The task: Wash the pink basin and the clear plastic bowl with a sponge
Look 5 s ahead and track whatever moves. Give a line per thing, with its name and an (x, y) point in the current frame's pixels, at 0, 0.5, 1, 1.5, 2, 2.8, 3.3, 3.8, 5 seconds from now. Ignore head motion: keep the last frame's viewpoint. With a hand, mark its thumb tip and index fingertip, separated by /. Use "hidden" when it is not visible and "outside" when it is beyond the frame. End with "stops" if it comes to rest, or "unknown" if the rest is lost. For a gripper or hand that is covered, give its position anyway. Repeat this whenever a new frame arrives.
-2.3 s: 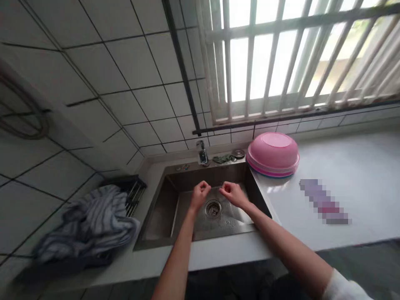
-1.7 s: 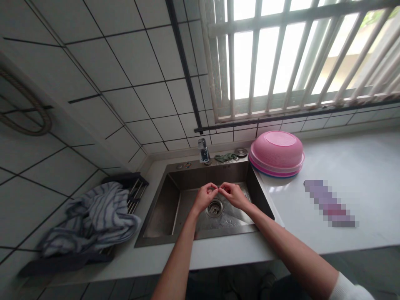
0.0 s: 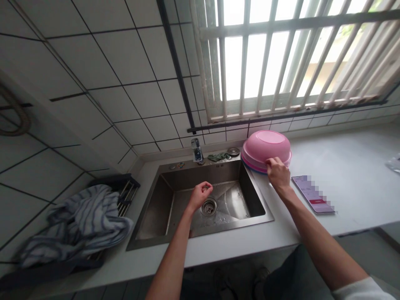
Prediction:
pink plastic basin: (267, 148) (261, 116) (213, 194) (207, 186) (206, 188) (207, 188) (205, 188) (206, 185) (212, 190)
green scouring sponge: (218, 157) (218, 157) (218, 157) (218, 157) (218, 157) (218, 157) (218, 157) (218, 157) (219, 167)
left hand: (213, 188)/(211, 190) (195, 180)/(191, 175) (196, 151)/(196, 142) (192, 150)/(195, 140) (188, 183)/(192, 176) (191, 185)/(191, 180) (186, 188)/(187, 181) (193, 159)/(195, 144) (200, 184)/(198, 181)
right hand: (268, 163)/(266, 163) (286, 145)/(290, 145) (230, 180)/(228, 180) (226, 178)/(225, 178) (221, 180)/(221, 175) (226, 180)/(222, 177) (223, 181)/(217, 174) (225, 177)/(220, 169) (223, 162)/(223, 163)

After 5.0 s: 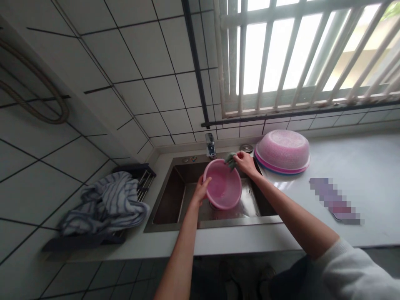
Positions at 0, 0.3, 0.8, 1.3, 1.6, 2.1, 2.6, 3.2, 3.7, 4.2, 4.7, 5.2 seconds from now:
pink plastic basin: (223, 184) (225, 183) (230, 188) (228, 186) (227, 187) (227, 186) (226, 181) (232, 187) (228, 185) (231, 186) (236, 192) (235, 191)
green scouring sponge: (231, 162) (223, 188) (219, 190) (226, 195) (224, 194) (237, 168) (212, 190) (217, 192) (214, 192) (215, 187) (218, 184) (219, 182)
left hand: (210, 177)/(209, 175) (212, 176)/(211, 174) (214, 177)/(215, 175) (212, 177)/(213, 175) (212, 178)/(213, 175) (212, 177)/(212, 176) (210, 175)/(215, 177) (216, 179)/(216, 174) (212, 177)/(213, 176) (213, 178)/(216, 177) (218, 181)/(219, 179) (219, 182)/(216, 177)
right hand: (234, 157)/(234, 158) (224, 186)/(223, 186) (221, 180)/(221, 181) (227, 188)/(228, 188) (223, 190)/(227, 191) (234, 166)/(237, 174) (208, 188)/(208, 183) (212, 184)/(211, 184) (209, 192)/(208, 191) (213, 188)/(216, 190) (215, 182)/(216, 185) (217, 180)/(217, 183)

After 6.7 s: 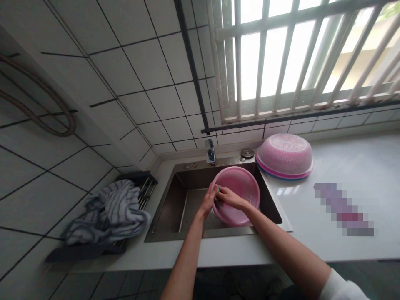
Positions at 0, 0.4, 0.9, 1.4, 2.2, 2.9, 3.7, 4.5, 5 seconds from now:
green scouring sponge: (217, 196) (216, 198) (217, 196) (217, 194) (221, 190) (221, 189) (220, 184) (221, 184) (214, 198)
right hand: (214, 192)/(216, 195) (212, 196)/(215, 199) (212, 196)/(214, 198) (212, 198)/(216, 199) (218, 188)/(221, 191) (218, 187)/(220, 190) (216, 186)/(218, 189) (219, 184)/(219, 187) (213, 206)/(216, 206)

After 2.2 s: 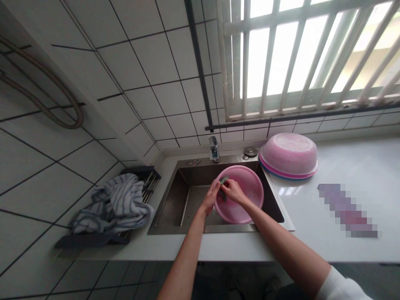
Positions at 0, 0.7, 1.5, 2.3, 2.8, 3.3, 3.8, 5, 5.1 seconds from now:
green scouring sponge: (223, 187) (223, 186) (222, 181) (223, 181) (216, 195) (217, 195) (221, 186) (221, 188) (218, 190)
right hand: (220, 184)/(223, 188) (220, 183)/(222, 187) (218, 182)/(220, 185) (221, 181)/(221, 183) (214, 202)/(218, 202) (213, 197)/(218, 199) (218, 184)/(219, 187) (217, 188)/(219, 191) (215, 193)/(219, 195)

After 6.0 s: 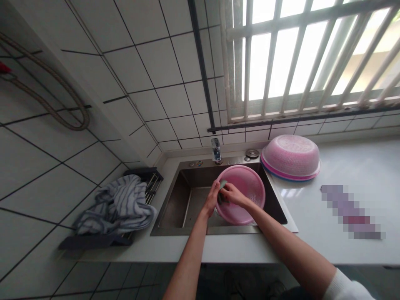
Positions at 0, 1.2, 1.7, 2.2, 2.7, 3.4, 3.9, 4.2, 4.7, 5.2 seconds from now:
green scouring sponge: (222, 189) (225, 185) (218, 198) (223, 190) (224, 186) (223, 188) (225, 186) (225, 185) (223, 186) (220, 194)
right hand: (218, 189)/(222, 193) (222, 184)/(222, 186) (216, 200)/(219, 202) (219, 188)/(220, 191) (221, 186)/(221, 188) (219, 188)/(221, 190) (222, 184)/(223, 186) (221, 185)/(224, 188) (219, 188)/(222, 191) (217, 196)/(223, 199)

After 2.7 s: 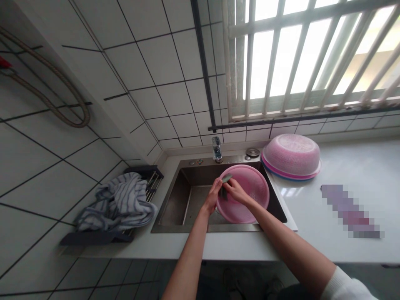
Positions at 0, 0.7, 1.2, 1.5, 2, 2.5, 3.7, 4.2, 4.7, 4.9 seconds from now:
green scouring sponge: (225, 184) (223, 186) (226, 184) (226, 183) (224, 184) (221, 192) (224, 185) (229, 181) (221, 193) (226, 185)
left hand: (221, 181)/(224, 177) (221, 181)/(224, 178) (222, 180)/(225, 177) (221, 181)/(225, 179) (221, 180)/(225, 179) (220, 180)/(224, 181) (220, 180)/(224, 177) (224, 181)/(226, 177) (222, 181)/(228, 184) (223, 181)/(228, 179)
right hand: (221, 184)/(222, 186) (220, 186)/(221, 188) (222, 182)/(223, 185) (222, 183)/(225, 187) (220, 186)/(223, 189) (218, 193)/(223, 197) (221, 185)/(223, 189) (224, 181)/(225, 183) (219, 195)/(222, 198) (222, 184)/(222, 187)

